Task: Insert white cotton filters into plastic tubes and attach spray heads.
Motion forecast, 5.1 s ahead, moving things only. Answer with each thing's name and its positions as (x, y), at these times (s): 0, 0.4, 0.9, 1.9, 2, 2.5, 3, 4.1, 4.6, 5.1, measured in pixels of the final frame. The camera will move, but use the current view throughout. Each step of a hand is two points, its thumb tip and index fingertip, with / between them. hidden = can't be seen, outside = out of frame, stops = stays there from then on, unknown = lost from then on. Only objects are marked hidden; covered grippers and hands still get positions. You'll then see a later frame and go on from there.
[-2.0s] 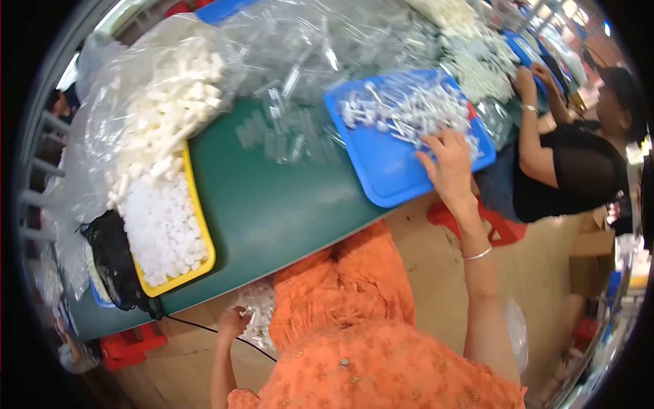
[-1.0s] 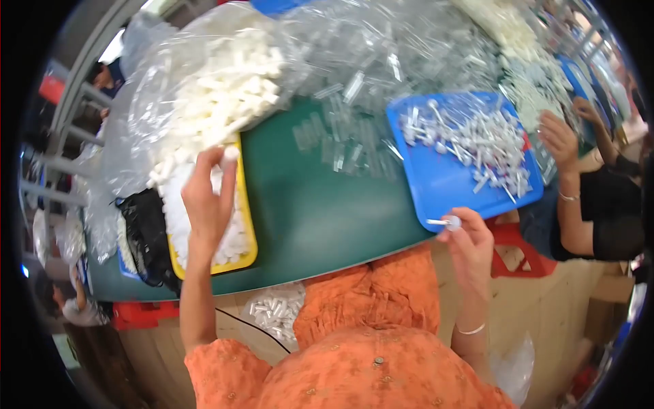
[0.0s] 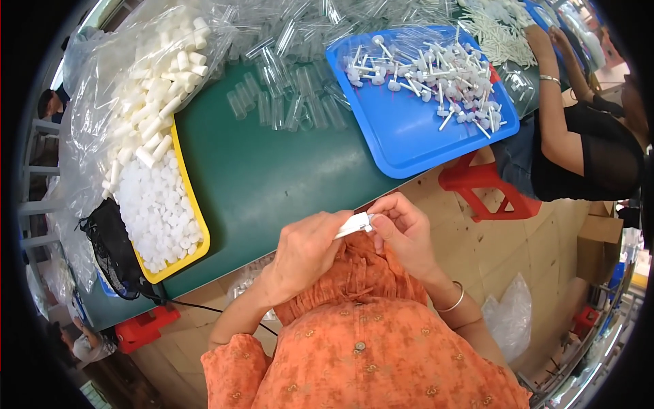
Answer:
spray head with white stem: (364, 224) (361, 225) hidden hidden (343, 229) (345, 240) (344, 225) (349, 221) (341, 219) (333, 237)
white cotton filter: (353, 224) (345, 231) (323, 195) (328, 229) (325, 233) (337, 243) (347, 243) (353, 236) (347, 236) (340, 258)
clear plastic tube: (236, 104) (236, 104) (257, 144) (312, 234) (314, 236) (334, 245) (347, 245) (352, 237) (347, 238) (339, 261)
left hand: (336, 229)/(348, 212) (342, 238)/(346, 205) (238, 102)/(231, 99) (318, 242)/(321, 218) (319, 243)/(322, 225) (332, 243)/(335, 241) (340, 235)/(347, 228) (340, 221)/(356, 217) (332, 223)/(349, 223) (331, 245)/(342, 240)
right hand: (376, 217)/(371, 214) (362, 225)/(368, 219) (338, 203)/(336, 192) (345, 233)/(333, 223) (340, 236)/(331, 222) (350, 243)/(348, 235) (359, 237)/(349, 231) (360, 223)/(351, 239) (352, 222)/(343, 242) (346, 268)/(339, 233)

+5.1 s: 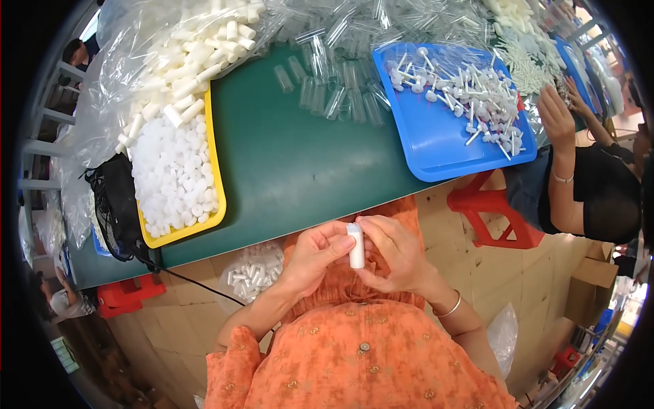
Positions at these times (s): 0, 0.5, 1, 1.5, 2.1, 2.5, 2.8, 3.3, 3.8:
spray head with white stem: (353, 228) (369, 236) (354, 242) hidden hidden hidden hidden hidden hidden
spray head with white stem: hidden hidden hidden hidden (469, 143) (464, 150) (451, 179) (381, 197) (373, 209)
white cotton filter: hidden hidden hidden hidden hidden hidden (301, 137) (370, 210) (357, 208)
left hand: (350, 236)/(360, 233) (368, 252)/(369, 240) (350, 249)/(351, 243) (260, 284)/(252, 276) (248, 74)/(240, 76) (185, 120)/(182, 113) (288, 145)/(288, 139) (360, 213)/(365, 196) (353, 220)/(360, 200)
right hand: (359, 262)/(362, 224) (360, 269)/(375, 231) (348, 273)/(357, 236) (484, 138)/(486, 133) (480, 143)/(483, 143) (478, 150)/(480, 134) (461, 179)/(456, 165) (398, 196)/(390, 187) (377, 222)/(382, 203)

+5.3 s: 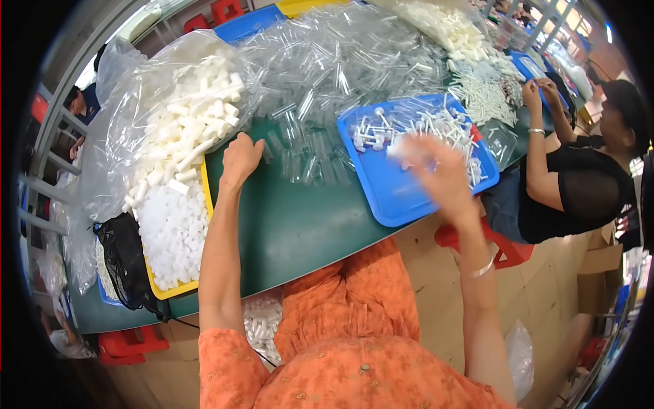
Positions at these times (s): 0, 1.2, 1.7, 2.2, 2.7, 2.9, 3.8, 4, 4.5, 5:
spray head with white stem: (407, 149) (367, 260) (346, 264) (353, 288) (352, 298) (354, 294) (353, 265) (352, 264) (348, 265) (345, 266)
white cotton filter: (396, 149) (346, 260) (336, 267) (343, 288) (344, 299) (346, 296) (354, 278) (354, 277) stops
clear plastic tube: hidden (329, 263) (332, 269) (340, 289) (342, 300) (343, 297) (355, 282) stops
left hand: (260, 144)/(246, 145) (331, 271)/(339, 253) (333, 275)/(340, 262) (342, 295)/(341, 288) (347, 308)/(342, 301) (350, 302)/(348, 296) (344, 266)/(360, 265) (344, 266)/(359, 263) (339, 266)/(353, 266) (338, 266)/(352, 272)
right hand: (425, 149)/(423, 138) (355, 263)/(352, 253) (352, 269)/(349, 260) (357, 289)/(354, 287) (354, 300)/(354, 300) (356, 297)/(355, 296) (362, 269)/(348, 282) (363, 267)/(351, 284) (358, 267)/(347, 282) (355, 268)/(347, 283)

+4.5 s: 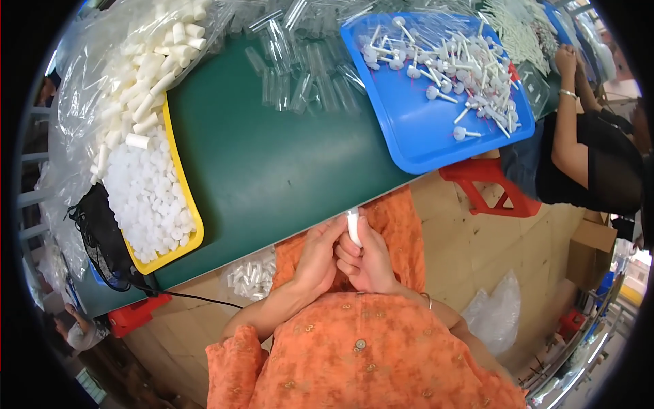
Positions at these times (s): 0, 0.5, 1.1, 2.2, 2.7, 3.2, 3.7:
spray head with white stem: (353, 213) (349, 214) (351, 238) hidden hidden hidden hidden
white cotton filter: (354, 228) (354, 231) (356, 259) hidden hidden hidden hidden
clear plastic tube: (354, 230) (355, 233) (356, 261) hidden hidden hidden hidden
spray head with white stem: hidden hidden hidden hidden (402, 206) (367, 199) (361, 201)
white cotton filter: (138, 141) (138, 141) (138, 141) (138, 141) (243, 161) (358, 212) (345, 216)
left hand: (341, 214)/(358, 214) (340, 215)/(357, 222) (348, 246)/(362, 241) (156, 185)/(160, 171) (239, 170)/(244, 157) (347, 206)/(358, 199) (340, 223)/(344, 206)
right hand: (365, 216)/(351, 235) (361, 217)/(351, 236) (359, 270)/(358, 234) (462, 128)/(458, 124) (410, 208)/(413, 186) (381, 206)/(373, 190) (374, 211)/(372, 190)

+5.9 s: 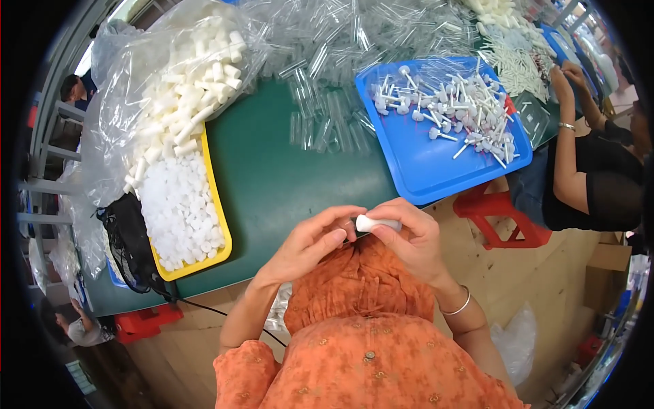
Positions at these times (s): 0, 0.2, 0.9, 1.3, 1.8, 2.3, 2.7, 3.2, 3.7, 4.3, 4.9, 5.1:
spray head with white stem: (390, 225) (390, 231) (360, 248) (360, 269) (366, 239) (370, 238) (369, 242) (364, 243) (361, 262) hidden hidden hidden
white cotton filter: (368, 224) (366, 231) (344, 249) (352, 269) (367, 251) (368, 254) (373, 254) (370, 259) (362, 283) hidden hidden hidden
clear plastic tube: (349, 229) (347, 236) (339, 250) (350, 269) (366, 254) (368, 256) (374, 256) (371, 260) (362, 285) hidden hidden hidden
spray head with white stem: hidden hidden hidden hidden hidden hidden hidden hidden hidden hidden (453, 135) (459, 169)
left hand: (341, 231)/(354, 209) (344, 244)/(358, 225) (342, 253)/(350, 243) (352, 269)/(353, 267) (365, 246)/(370, 245) (360, 241)/(375, 240) (359, 243)/(374, 242) (357, 249)/(372, 247) (353, 266)/(367, 268) (280, 294)/(278, 291) (192, 160)/(192, 156) (188, 152)/(190, 148)
right hand: (378, 228)/(373, 215) (374, 235)/(369, 225) (367, 253)/(360, 236) (363, 273)/(360, 264) (373, 253)/(358, 249) (376, 244)/(365, 257) (378, 243)/(370, 254) (373, 252)/(366, 266) (364, 295)/(364, 256) (433, 163)/(430, 150) (456, 148)/(450, 129) (470, 179)/(469, 161)

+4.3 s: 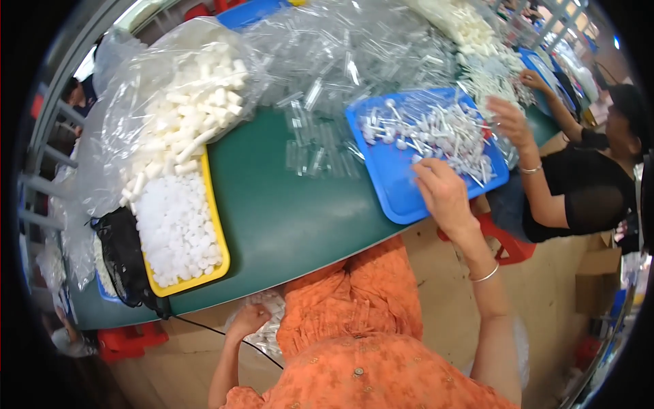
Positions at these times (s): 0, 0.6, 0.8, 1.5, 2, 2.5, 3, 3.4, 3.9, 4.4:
spray head with white stem: hidden (435, 160) (440, 189) (347, 244) (348, 253) (349, 256) (339, 264) (353, 258) (372, 251) (361, 261)
white cotton filter: hidden hidden hidden (332, 251) (339, 251) (336, 254) (327, 253) (322, 245) (350, 252) (342, 264)
clear plastic tube: (291, 155) (291, 155) (291, 155) (291, 155) (291, 155) (291, 155) (291, 155) (307, 196) (332, 256) (329, 267)
left hand: (271, 315)/(269, 312) (190, 178)/(191, 175) (187, 170)/(188, 166) (338, 257)/(330, 236) (327, 260)/(330, 250) (333, 266)/(335, 248) (327, 258)/(336, 242) (287, 153)/(279, 149) (334, 264)/(341, 245) (335, 276)/(337, 261)
right hand: (417, 185)/(414, 173) (437, 170)/(431, 154) (451, 197)/(449, 181) (363, 242)/(352, 235) (362, 253)/(355, 240) (360, 261)/(357, 246) (343, 264)/(342, 256) (332, 250)/(329, 239) (363, 255)/(356, 241) (356, 270)/(353, 253)

